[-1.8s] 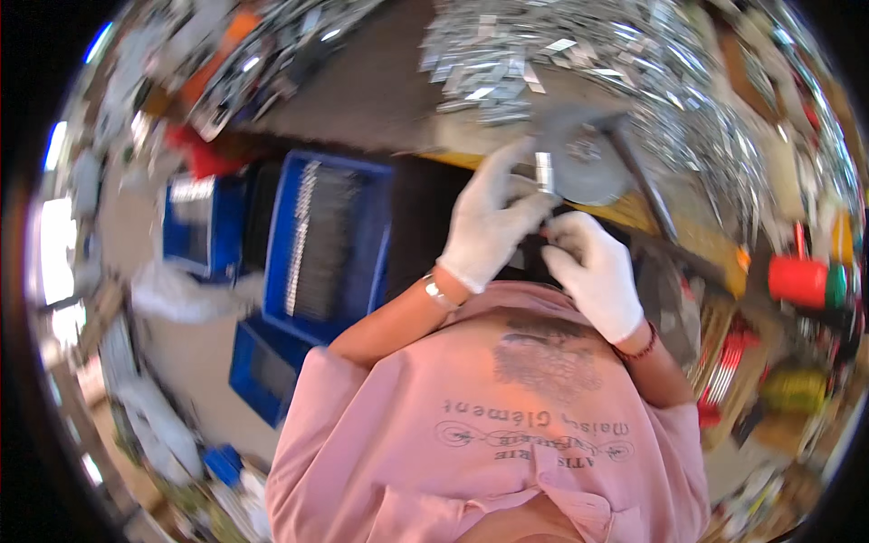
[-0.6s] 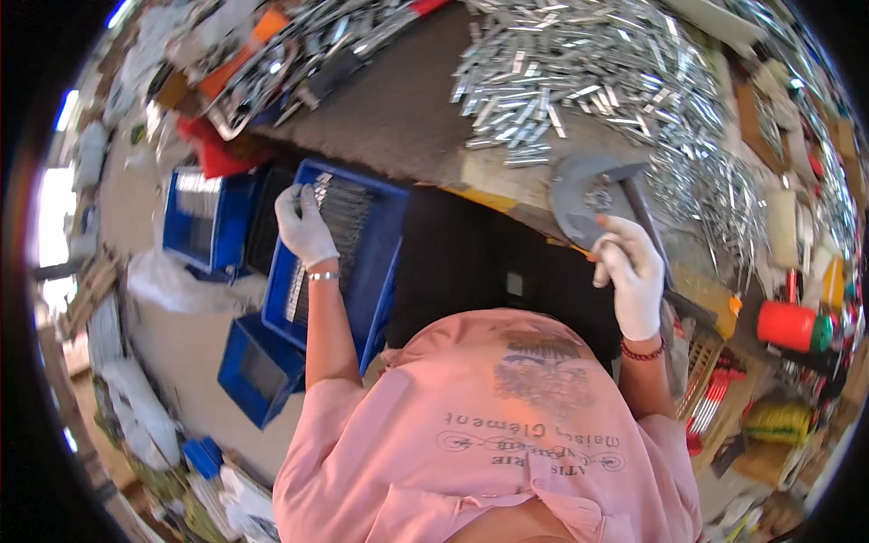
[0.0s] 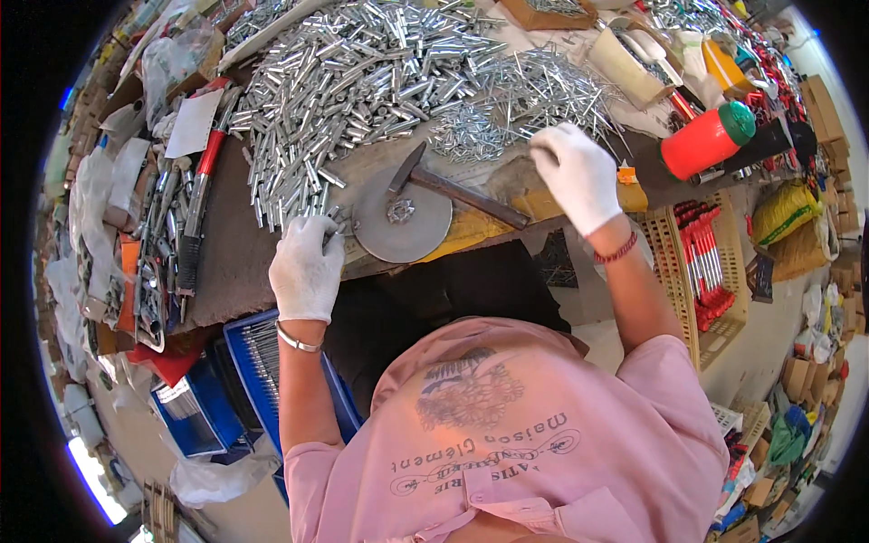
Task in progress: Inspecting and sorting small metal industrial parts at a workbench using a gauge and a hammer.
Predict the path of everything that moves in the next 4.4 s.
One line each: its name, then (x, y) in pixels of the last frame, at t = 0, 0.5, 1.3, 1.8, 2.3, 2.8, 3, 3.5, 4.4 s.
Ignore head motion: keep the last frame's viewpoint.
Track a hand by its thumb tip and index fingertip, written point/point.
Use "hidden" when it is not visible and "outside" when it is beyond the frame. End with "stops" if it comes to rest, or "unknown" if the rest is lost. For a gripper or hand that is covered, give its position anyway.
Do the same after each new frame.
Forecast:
hammer with dark handle: (455, 191) (455, 191) (455, 191) (455, 191) (455, 191) (455, 191) (455, 191) (455, 191) (429, 219)
short silver metal socket: (315, 217) (387, 242) (389, 240) (389, 243) (391, 242) (390, 235) (396, 239) stops
thin metal rod: hidden (499, 149) (419, 229) (420, 231) (428, 228) hidden hidden hidden (418, 230)
left hand: (334, 237)/(331, 230) (381, 248)/(379, 237) (388, 248)/(383, 238) stops
right hand: (537, 151)/(536, 147) (493, 165)/(491, 159) (448, 221)/(450, 221) (448, 211)/(446, 205) (502, 156)/(505, 154) (396, 222)/(366, 210) (409, 221)/(371, 195) (403, 241)/(367, 219) (465, 242)/(428, 213)

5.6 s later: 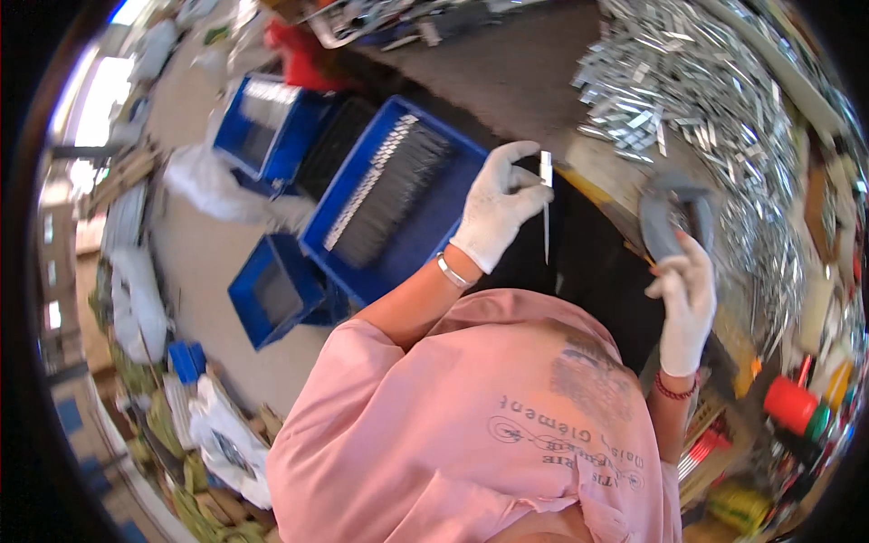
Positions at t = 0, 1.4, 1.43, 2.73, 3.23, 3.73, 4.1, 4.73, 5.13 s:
hammer with dark handle: (695, 231) (729, 259) (728, 262) (751, 257) stops
left hand: (546, 198)/(532, 156) (615, 150)/(621, 145) (616, 151)/(620, 145) (631, 219)/(637, 210) (629, 221)/(637, 216) stops
right hand: (668, 273)/(678, 233) (674, 291)/(680, 277) (690, 292)/(695, 280) (676, 257)/(679, 257) (673, 253)/(672, 250) (723, 260)/(725, 261) (722, 260)/(722, 261) (662, 234)/(663, 228) (664, 244)/(673, 227)

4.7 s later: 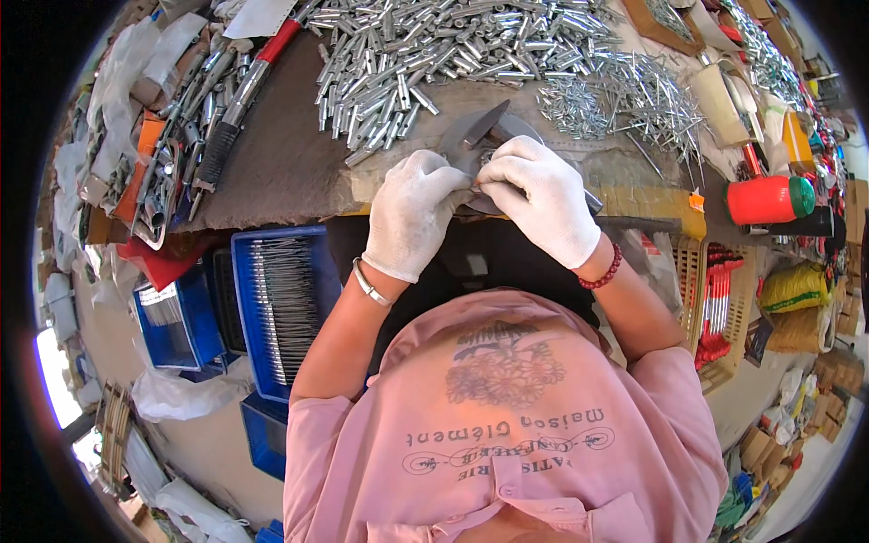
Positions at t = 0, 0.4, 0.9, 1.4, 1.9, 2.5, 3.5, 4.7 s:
hammer with dark handle: (506, 134) (506, 134) (549, 174) (525, 151) stops
short silver metal socket: (471, 186) (474, 187) (471, 186) (467, 190) (466, 194) (300, 271) hidden hidden
thin metal rod: (510, 189) (511, 188) (512, 188) (502, 188) (484, 235) (337, 288) hidden hidden
left hand: (464, 195)/(462, 185) (462, 195)/(462, 186) (464, 197)/(460, 187) (461, 200)/(458, 187) (457, 222)/(439, 178) (314, 279)/(298, 271) (264, 223)/(257, 219) (502, 187)/(494, 184)
right hand: (493, 182)/(489, 177) (504, 187)/(498, 167) (560, 209)/(539, 177) (534, 189)/(532, 169) (497, 259)/(489, 255) (544, 189)/(528, 161) (527, 206)/(509, 189) (556, 183)/(551, 179)

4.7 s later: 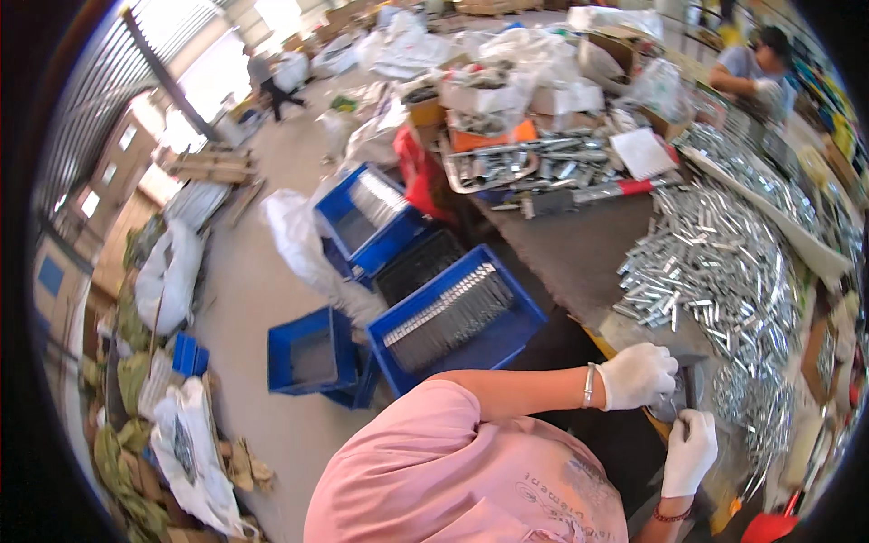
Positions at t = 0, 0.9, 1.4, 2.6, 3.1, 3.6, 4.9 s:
hammer with dark handle: (690, 394) (690, 394) (690, 394) (690, 394) (690, 394) (690, 394) (685, 412)
left hand: (656, 400)/(655, 394) (648, 394)/(651, 387) (640, 385)/(641, 382) stops
right hand: (681, 424)/(682, 419) (676, 416)/(677, 411) (670, 413)/(669, 410) (693, 415)/(696, 409) (715, 405)/(715, 406) (660, 397)/(661, 393) (679, 440)/(697, 408)

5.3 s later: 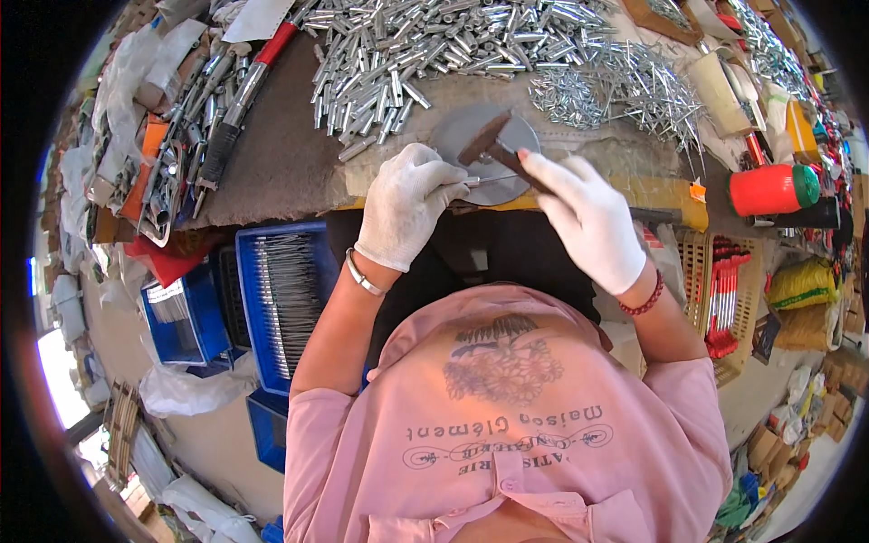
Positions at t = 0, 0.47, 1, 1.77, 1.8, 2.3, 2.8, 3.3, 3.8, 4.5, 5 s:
hammer with dark handle: (525, 170) (518, 144) stops
short silver metal socket: (468, 182) (468, 187) (433, 181) hidden hidden hidden hidden hidden hidden hidden hidden
thin metal rod: (500, 178) (496, 211) (462, 242) hidden hidden hidden hidden hidden hidden hidden hidden
short silver metal socket: hidden hidden hidden hidden hidden hidden (360, 145) (449, 181) (460, 183) (454, 181) (463, 185)
thin metal rod: hidden hidden hidden hidden hidden hidden hidden (544, 155) (483, 182) stops
left hand: (462, 188)/(459, 179) (459, 195)/(457, 177) (444, 210)/(409, 167) (282, 300)/(269, 306) (281, 296)/(269, 302) (319, 183)/(313, 179) (363, 153)/(360, 143) (461, 190)/(459, 176) (450, 195)/(450, 181) (450, 192)/(448, 181) (453, 195)/(455, 181)
right hand: (546, 198)/(525, 158) (512, 229)/(517, 219) (491, 249)/(475, 211) (532, 175)/(519, 150) (534, 176)/(522, 151) (519, 197)/(500, 180) (637, 131)/(640, 127) (549, 161)/(551, 151) (504, 186)/(504, 184) (515, 185)/(514, 184) (513, 184)/(507, 184)

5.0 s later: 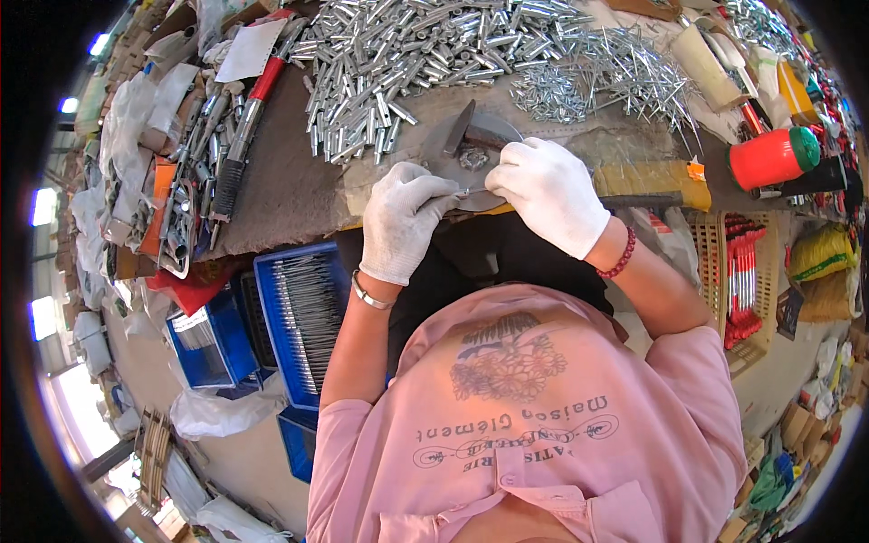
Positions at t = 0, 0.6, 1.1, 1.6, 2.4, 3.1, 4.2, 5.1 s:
hammer with dark handle: (494, 140) (494, 140) (494, 140) (494, 140) (494, 140) (504, 180) (516, 143) (516, 143)
short silver metal socket: (458, 194) (458, 197) (460, 196) (463, 195) (464, 194) (459, 194) (403, 200) hidden
thin metal rod: (478, 190) (499, 187) (500, 186) (502, 186) (495, 188) (489, 191) (436, 253) hidden
right hand: (504, 187)/(498, 189) (556, 126)/(557, 124) (555, 129)/(552, 126) (542, 137)/(544, 131) (489, 199)/(480, 188) (537, 206)/(509, 172) (500, 238)/(476, 192) (537, 181)/(519, 156)

